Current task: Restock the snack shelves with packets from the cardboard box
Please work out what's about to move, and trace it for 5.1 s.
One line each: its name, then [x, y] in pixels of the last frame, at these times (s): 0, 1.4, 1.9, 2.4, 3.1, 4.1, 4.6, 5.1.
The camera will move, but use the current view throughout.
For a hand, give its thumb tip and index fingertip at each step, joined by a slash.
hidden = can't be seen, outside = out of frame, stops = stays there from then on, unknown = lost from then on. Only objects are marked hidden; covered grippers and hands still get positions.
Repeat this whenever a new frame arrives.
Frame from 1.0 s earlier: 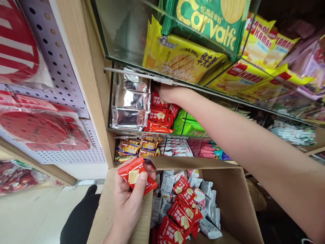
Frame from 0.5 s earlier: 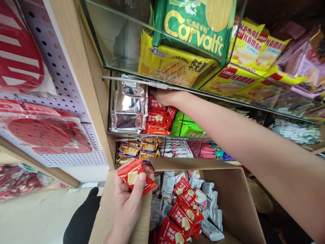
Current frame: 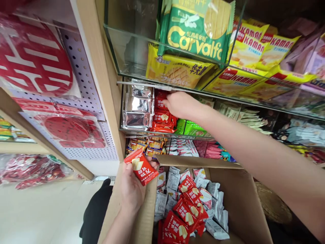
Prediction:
red snack packet: [141, 167] [161, 93] hidden hidden hidden hidden hidden hidden
left hand: [131, 162]/[139, 154] [157, 166]/[154, 155] [154, 168]/[152, 158] [155, 169]/[153, 159] [155, 168]/[153, 159] [157, 167]/[155, 159] [161, 164]/[158, 158] [161, 164]/[159, 157]
right hand: [162, 101]/[162, 105] [167, 92]/[162, 91] [157, 83]/[158, 83] [162, 91]/[161, 91] [161, 88]/[156, 88] [161, 89]/[157, 91] [179, 122]/[173, 124] [187, 217]/[185, 208]

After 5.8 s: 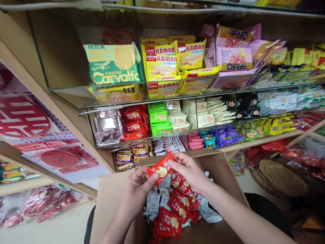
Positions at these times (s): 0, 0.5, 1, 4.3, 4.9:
red snack packet: [162, 168] [148, 165] [142, 143] hidden hidden
red snack packet: [170, 223] [170, 223] [170, 223] [166, 220] [165, 209]
left hand: [159, 175]/[157, 174] [140, 166]/[141, 167] [134, 169]/[131, 165] [133, 173]/[134, 170] [136, 172]/[135, 168]
right hand: [169, 163]/[169, 163] [156, 171]/[156, 150] [138, 148]/[143, 131] outside/[163, 231] [174, 223]/[168, 219]

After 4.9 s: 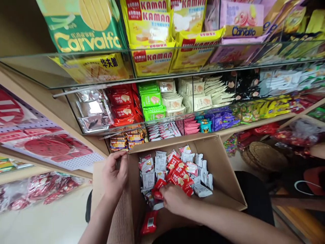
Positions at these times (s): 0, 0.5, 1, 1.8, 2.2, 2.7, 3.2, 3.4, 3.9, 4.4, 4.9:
red snack packet: [159, 189] [161, 171] [154, 165] [106, 110] [106, 102] [104, 102] hidden hidden hidden hidden hidden
red snack packet: hidden [164, 196] [164, 196] [164, 196] [164, 196] [164, 196] [164, 196] [161, 197] [159, 173] [129, 116] [118, 114]
left hand: [127, 158]/[126, 154] [156, 166]/[157, 164] [153, 169]/[148, 154] [121, 161]/[117, 153] [122, 164]/[119, 158] [122, 164]/[121, 159] [125, 163]/[123, 157] [126, 163]/[125, 156] [153, 169]/[155, 161] [124, 156]/[123, 149] [124, 159]/[125, 153]
right hand: [167, 200]/[162, 197] [165, 178]/[163, 174] [166, 168]/[165, 154] [121, 107]/[122, 107] [122, 107]/[123, 110] [121, 109]/[123, 110] [161, 191]/[159, 186] [165, 199]/[166, 193] [160, 176]/[160, 173] [134, 120]/[130, 116] [126, 109]/[124, 111]

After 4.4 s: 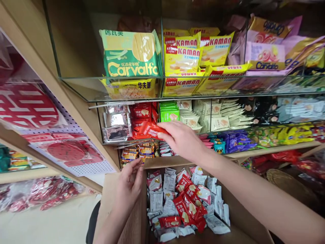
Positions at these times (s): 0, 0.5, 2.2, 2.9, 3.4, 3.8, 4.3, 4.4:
red snack packet: [152, 129] [138, 126] hidden hidden hidden hidden hidden hidden
red snack packet: hidden hidden hidden [176, 180] [173, 146] [139, 126] [139, 130] [139, 130]
left hand: [142, 170]/[142, 162] [141, 173]/[142, 166] [141, 174]/[143, 168] [175, 182]/[171, 174] [155, 185]/[151, 175] [141, 179]/[143, 174] stops
right hand: [160, 135]/[155, 131] [148, 122]/[145, 123] unknown

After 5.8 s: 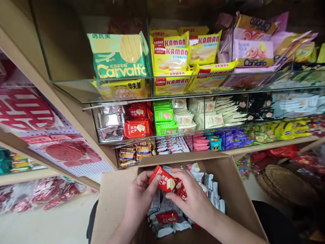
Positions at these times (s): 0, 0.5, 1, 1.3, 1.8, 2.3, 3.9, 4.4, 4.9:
red snack packet: [165, 180] [137, 116] [137, 114] [137, 115] [137, 113] [137, 113] hidden hidden hidden
red snack packet: hidden [183, 203] [183, 203] [183, 203] hidden hidden [136, 111] [137, 106] [136, 106]
left hand: [162, 178]/[162, 177] [134, 168]/[132, 162] [134, 176]/[135, 170] [134, 177]/[135, 171] unknown
right hand: [170, 192]/[169, 177] [141, 126]/[142, 120] [139, 117]/[140, 116] [138, 120]/[141, 120] unknown

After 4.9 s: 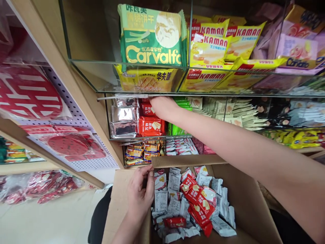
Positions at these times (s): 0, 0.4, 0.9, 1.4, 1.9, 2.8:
red snack packet: [175, 222] [175, 222] [172, 223] [188, 182] [176, 126] [144, 108]
left hand: [152, 174]/[153, 168] [152, 174]/[153, 167] [153, 173]/[153, 166] [189, 180]/[187, 173] [156, 167]/[153, 158] [154, 173]/[157, 167]
right hand: [157, 106]/[153, 109] [174, 197]/[175, 197] [179, 227]/[178, 225] [196, 185]/[190, 191] [184, 131]/[178, 127] [151, 106]/[147, 108]

